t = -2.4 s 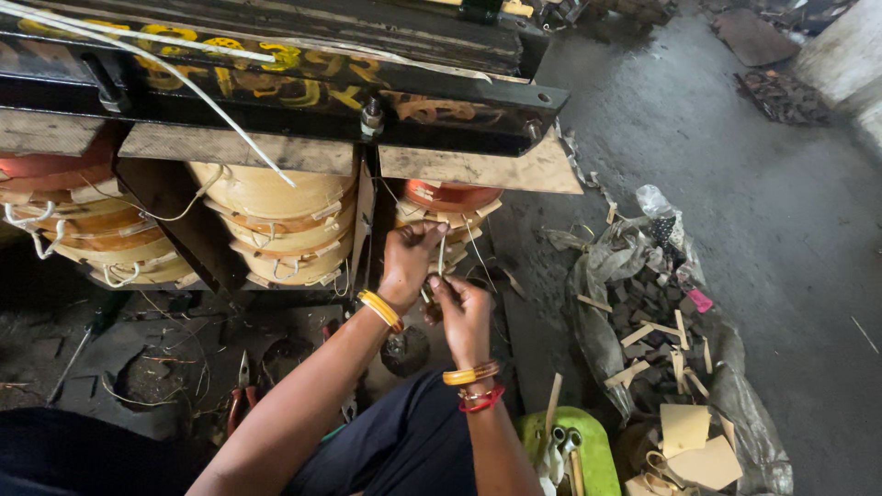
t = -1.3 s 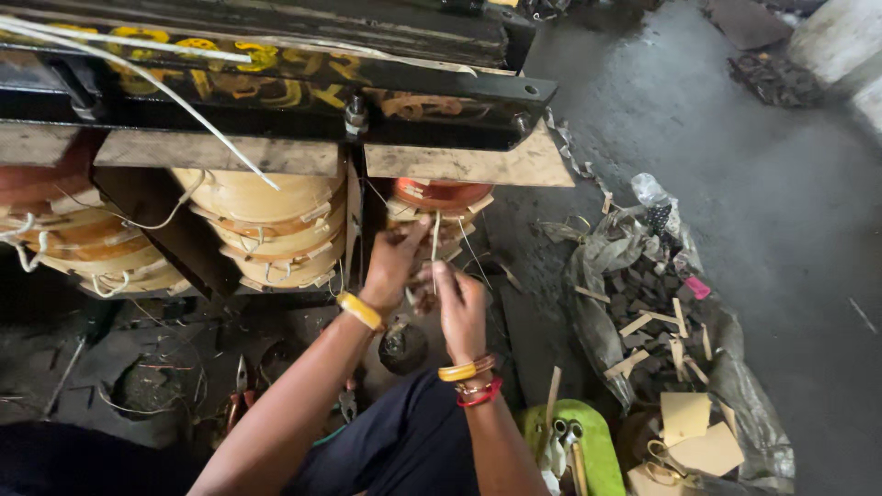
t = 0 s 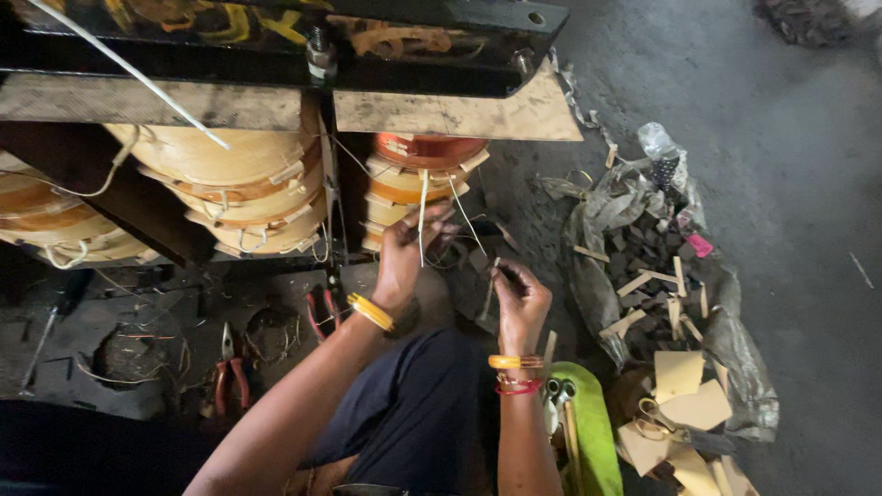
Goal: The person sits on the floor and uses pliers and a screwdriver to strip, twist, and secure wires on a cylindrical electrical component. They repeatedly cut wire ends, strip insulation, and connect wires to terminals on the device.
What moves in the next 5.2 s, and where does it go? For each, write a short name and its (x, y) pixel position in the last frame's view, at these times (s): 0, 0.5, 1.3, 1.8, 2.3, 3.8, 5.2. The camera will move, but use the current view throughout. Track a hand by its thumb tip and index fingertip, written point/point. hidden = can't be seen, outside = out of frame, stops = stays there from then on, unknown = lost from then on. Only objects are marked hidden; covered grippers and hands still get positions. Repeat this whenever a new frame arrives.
white-sleeved lead wire: (466, 215) (463, 217) (459, 208) (459, 196) stops
left hand: (433, 225)/(443, 213) (461, 220)/(467, 211) (461, 217)/(467, 212) (458, 219)/(470, 217) (466, 194)/(463, 201) (441, 190)/(448, 193) (437, 189)/(435, 184)
right hand: (495, 273)/(498, 264) (487, 272)/(489, 261) (477, 241)/(484, 233) (468, 197)/(481, 192) (489, 213)/(487, 226) (461, 216)/(452, 210) (445, 205)/(435, 199)

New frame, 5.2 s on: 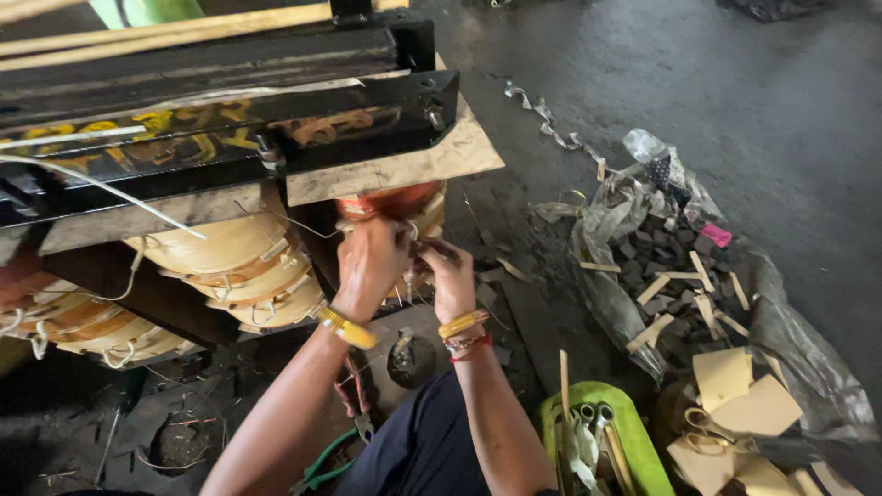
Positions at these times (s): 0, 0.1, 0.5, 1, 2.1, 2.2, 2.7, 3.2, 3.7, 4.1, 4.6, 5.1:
white-sleeved lead wire: (400, 255) (388, 251) (399, 258) (399, 241) (395, 233) (393, 232) (399, 237) (398, 234) (401, 237) (417, 243) (405, 241) (403, 243)
left hand: (404, 235)/(403, 232) (385, 245)/(389, 238) (390, 272)/(401, 263) (387, 252)/(395, 246) (393, 240)/(397, 235) (396, 238)/(400, 233) (395, 241)/(399, 235) (396, 242)/(403, 233) (402, 235)/(399, 228) (405, 240)/(402, 236) (409, 244)/(404, 232) (408, 242)/(396, 230)
right hand: (421, 248)/(412, 245) (421, 245)/(415, 243) (420, 248)/(411, 246) (416, 247)/(410, 252) (413, 250)/(407, 248) (422, 254)/(427, 252) (409, 247)/(404, 251) (414, 249)/(415, 245) (429, 250)/(436, 247) (423, 242)/(419, 246) (414, 250)/(419, 250) (439, 245)/(447, 246)

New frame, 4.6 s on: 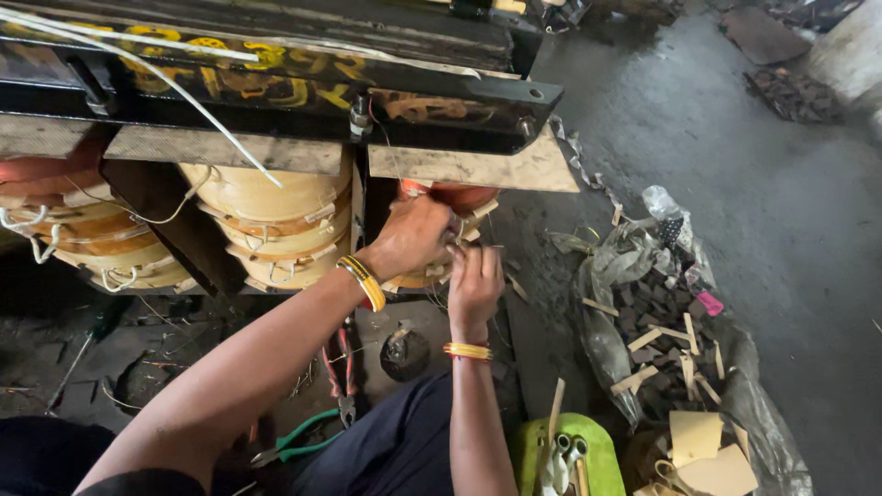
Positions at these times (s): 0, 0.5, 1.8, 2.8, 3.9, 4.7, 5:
green-handled cutting pliers: (294, 441) (294, 441) (294, 441) (294, 441) (271, 457) (375, 331) (385, 302)
white-sleeved lead wire: (453, 240) (452, 241) (450, 241) (450, 246) hidden (431, 234) (431, 237)
white-sleeved lead wire: (460, 230) (459, 229) (457, 228) hidden hidden (443, 246) (443, 242)
right hand: (454, 250)/(459, 251) (479, 251)/(485, 254) (467, 252)/(470, 263) (455, 253)/(456, 255) (299, 450)/(303, 433) (353, 337)/(356, 323) (382, 290)/(375, 287)

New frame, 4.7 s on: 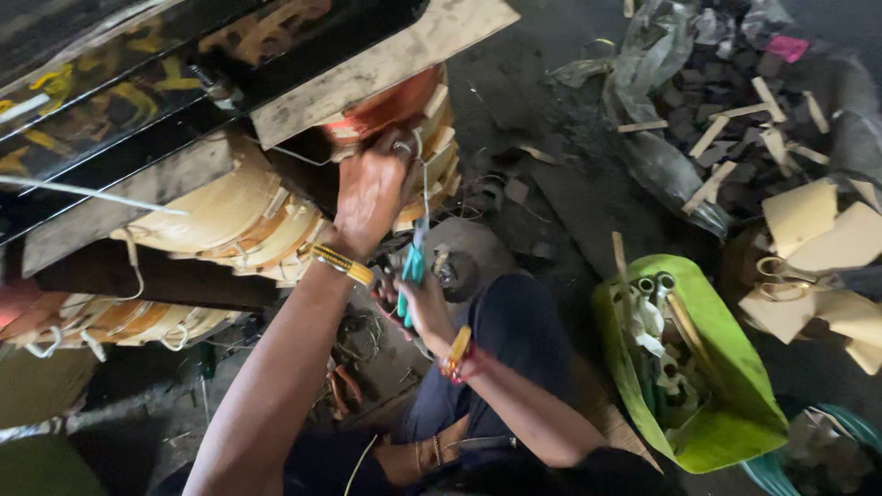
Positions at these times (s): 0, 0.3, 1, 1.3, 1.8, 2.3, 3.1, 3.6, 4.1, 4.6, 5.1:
green-handled cutting pliers: (413, 265) (406, 234) (409, 230) (412, 218) (444, 289) (486, 338) (483, 349) (499, 383) stops
white-sleeved lead wire: (420, 154) (418, 149) (418, 147) (417, 144) (418, 143) (419, 141) stops
long thin paper-covered wire: hidden hidden hidden hidden hidden hidden hidden (425, 196) (425, 237) (432, 180) (428, 195)
left hand: (411, 170)/(406, 150) (403, 172)/(405, 150) (402, 180)/(404, 170) (403, 177)/(404, 159) (402, 175)/(405, 157) (414, 168)/(413, 167) (424, 147)/(416, 133) (419, 211)/(412, 208) (424, 265)/(422, 256) (441, 214)/(430, 199) (430, 230)/(422, 199)
right hand: (390, 283)/(388, 269) (391, 229)/(384, 228) (397, 227)/(392, 222) (399, 221)/(395, 217) (432, 305)/(432, 301) (482, 355)/(468, 349) (479, 370)/(472, 359) (521, 412)/(512, 371) (540, 457)/(519, 436) (549, 446)/(527, 427) (534, 441)/(522, 428)

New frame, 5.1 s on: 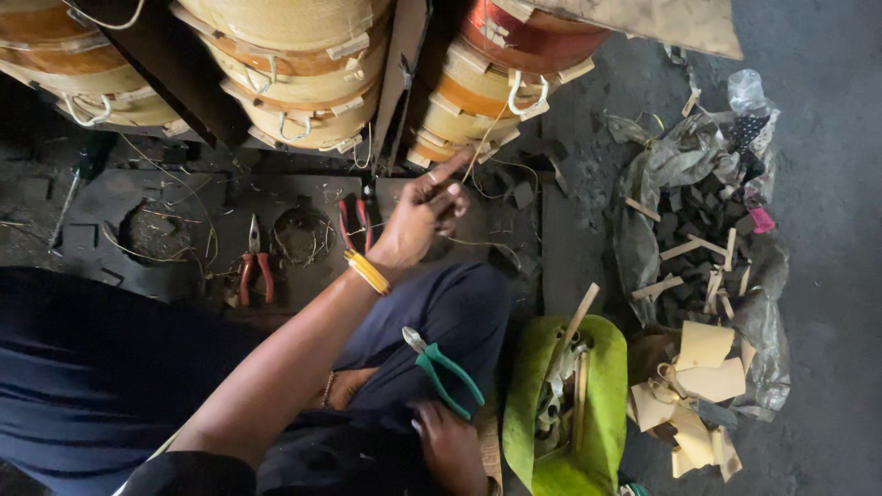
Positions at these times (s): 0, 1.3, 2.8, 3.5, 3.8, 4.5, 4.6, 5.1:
small knife: hidden hidden hidden hidden (550, 174) (479, 275) (481, 257) hidden
long thin paper-covered wire: (477, 154) (472, 146) (442, 172) (433, 186) (423, 203) (436, 197) stops
long thin paper-covered wire: (493, 193) (493, 193) hidden hidden hidden (470, 188) (467, 188) (458, 190)
left hand: (457, 188)/(467, 154) (446, 182)/(466, 164) (394, 245)/(400, 251) (381, 262)/(385, 275) (346, 271)/(371, 287) (457, 207)/(453, 207) (452, 214)/(457, 195) (445, 216)/(457, 203)
right hand: (419, 422)/(413, 406) (513, 201)/(511, 178) (448, 219)/(446, 213) (423, 240)/(423, 227) (521, 188)/(533, 180) (463, 288)/(471, 303) (468, 273)/(472, 285) (469, 207)/(472, 205)

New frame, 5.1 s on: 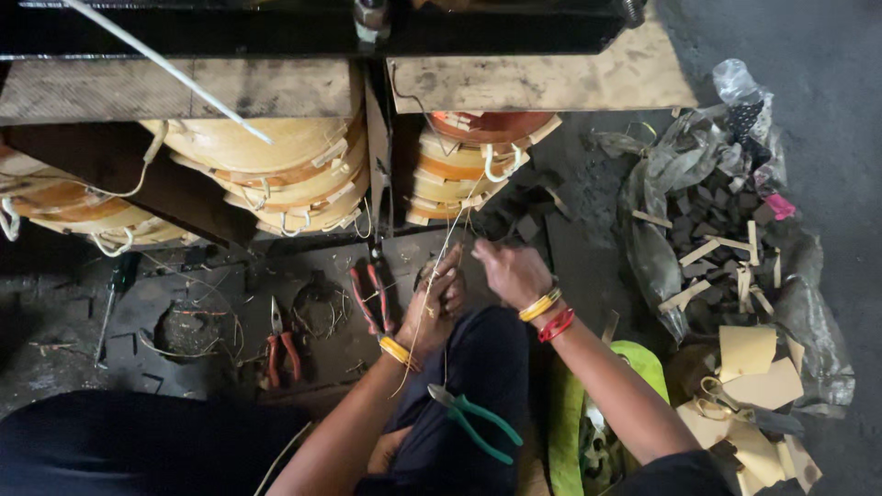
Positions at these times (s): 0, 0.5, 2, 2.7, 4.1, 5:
green-handled cutting pliers: (466, 415) (466, 415) (466, 415) (457, 410) (439, 304) (470, 333)
long thin paper-covered wire: (437, 269) (437, 269) (437, 269) (437, 269) (442, 245) (448, 236)
long thin paper-covered wire: (462, 241) (460, 239) (446, 271) (447, 269) (448, 252) (440, 244)
left hand: (452, 271)/(462, 256) (441, 276)/(455, 257) (421, 331)/(432, 340) (383, 300)/(423, 304) (411, 288)/(408, 283) (339, 306)/(344, 288)
right hand: (475, 258)/(477, 255) (472, 251)/(478, 254) (467, 295)/(464, 287) (456, 441)/(452, 426) (446, 336)/(439, 322) (471, 348)/(465, 346)

